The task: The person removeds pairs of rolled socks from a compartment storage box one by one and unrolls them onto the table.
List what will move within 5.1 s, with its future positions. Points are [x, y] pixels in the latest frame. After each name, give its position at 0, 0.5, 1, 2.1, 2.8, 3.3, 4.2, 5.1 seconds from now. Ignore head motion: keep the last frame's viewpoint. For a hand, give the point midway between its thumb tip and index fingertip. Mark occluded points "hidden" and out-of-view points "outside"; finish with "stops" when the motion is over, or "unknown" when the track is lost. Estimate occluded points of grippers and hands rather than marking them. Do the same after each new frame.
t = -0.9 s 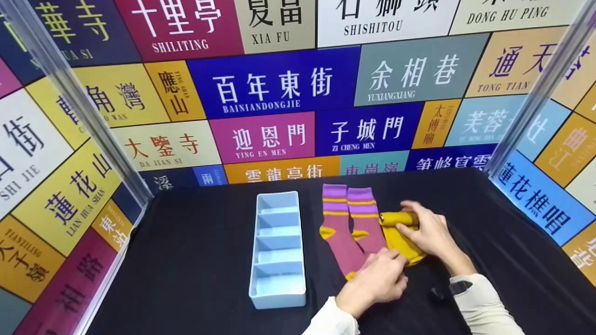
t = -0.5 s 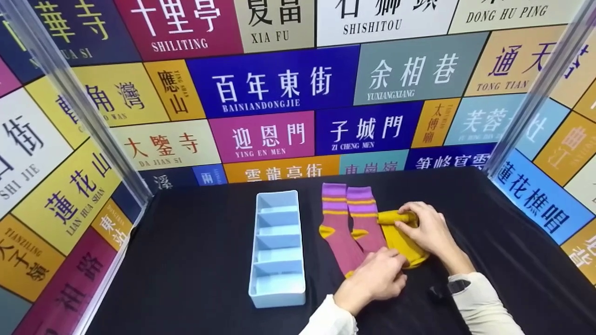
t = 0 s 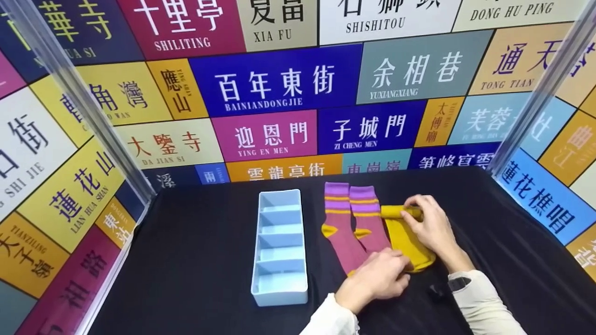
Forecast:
yellow sock with striped cuff: [408, 234] [407, 235] [407, 235] [407, 232] [406, 232] [407, 231] [417, 227] [420, 225]
right hand: [408, 205] [403, 202] [400, 200] [405, 191] [403, 193] [410, 191] [425, 196] [433, 216]

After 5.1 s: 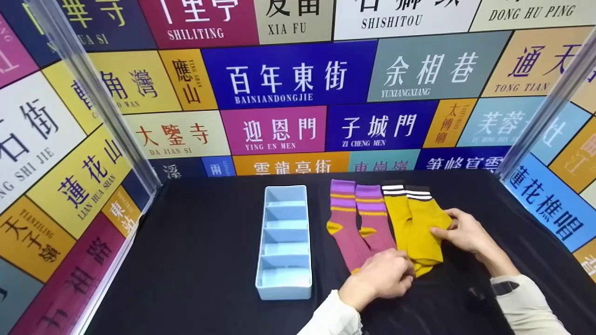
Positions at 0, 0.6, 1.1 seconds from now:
yellow sock with striped cuff: [426, 226] [441, 227] [441, 229]
right hand: [440, 217] [462, 212] [448, 219]

